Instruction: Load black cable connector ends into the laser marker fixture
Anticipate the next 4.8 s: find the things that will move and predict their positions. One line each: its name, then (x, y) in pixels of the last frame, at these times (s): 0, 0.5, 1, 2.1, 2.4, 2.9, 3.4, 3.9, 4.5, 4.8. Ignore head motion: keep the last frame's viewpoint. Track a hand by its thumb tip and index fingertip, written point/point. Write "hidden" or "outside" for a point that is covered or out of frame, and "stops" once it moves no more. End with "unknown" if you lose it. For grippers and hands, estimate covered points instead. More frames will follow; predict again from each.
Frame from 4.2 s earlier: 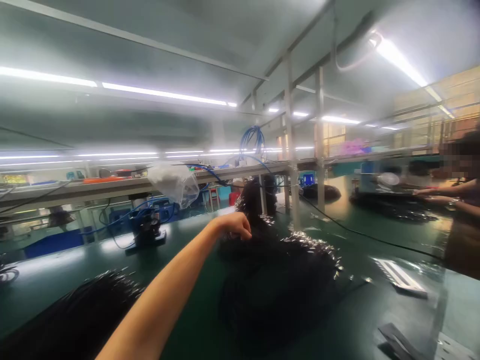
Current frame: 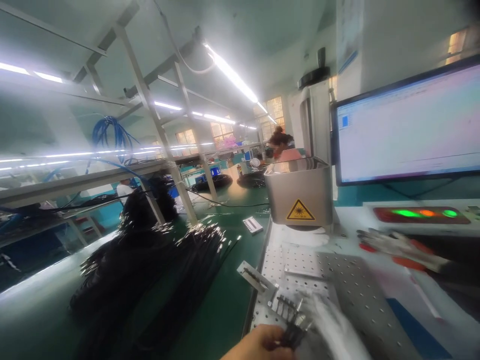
bunch of black cables with metal connectors: (294, 333) (283, 319) (299, 333) (288, 323) (292, 324) (289, 324) (284, 315) (286, 315) (283, 313) (280, 312)
left hand: outside/(287, 355) (285, 342)/(282, 343) outside/(290, 357) (287, 345)/(281, 348) (288, 348)/(283, 347) (291, 348)/(279, 348) (280, 333)/(277, 330) (282, 341)/(282, 338) (285, 343)/(280, 337) (275, 325)/(274, 324)

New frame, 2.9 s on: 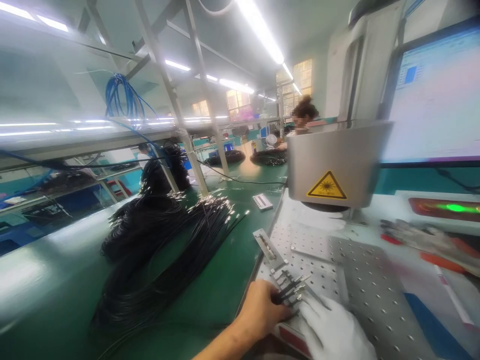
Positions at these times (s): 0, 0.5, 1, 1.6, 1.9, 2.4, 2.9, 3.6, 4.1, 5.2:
bunch of black cables with metal connectors: (287, 294) (283, 286) (285, 286) (282, 283) (280, 282) (284, 287) (282, 286) (276, 285) stops
left hand: (287, 313)/(274, 312) (277, 299)/(275, 296) (279, 307)/(279, 304) (281, 309)/(277, 303) (273, 292)/(273, 292) (274, 294)/(272, 292) (281, 300)/(274, 294) (267, 285)/(270, 286) (264, 295)/(270, 297) (266, 282)/(274, 285)
right hand: (315, 315)/(299, 304) (314, 314)/(295, 300) (315, 316)/(296, 303) (307, 314)/(290, 299) (306, 313)/(289, 294) (306, 317)/(289, 296) (307, 311)/(287, 290) (309, 309)/(285, 289) (311, 308)/(285, 288) (305, 297)/(283, 287)

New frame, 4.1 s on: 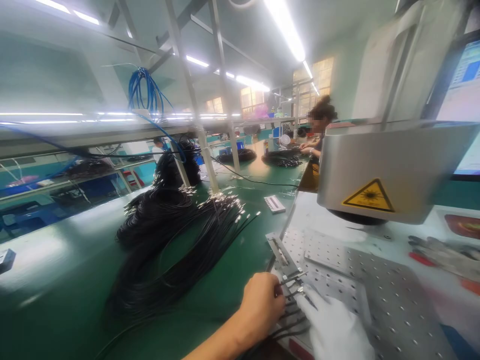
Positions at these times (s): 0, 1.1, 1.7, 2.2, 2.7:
bunch of black cables with metal connectors: (289, 293) (287, 295) (291, 298) (296, 309) (295, 293)
left hand: (275, 302)/(281, 305) (277, 288)/(285, 292) (284, 299)/(285, 302) (288, 295)/(287, 303) (318, 354)/(322, 328)
right hand: (326, 323)/(296, 297) (319, 310)/(294, 295) (318, 310)/(294, 293) (325, 290)/(304, 275) (316, 274)/(302, 268)

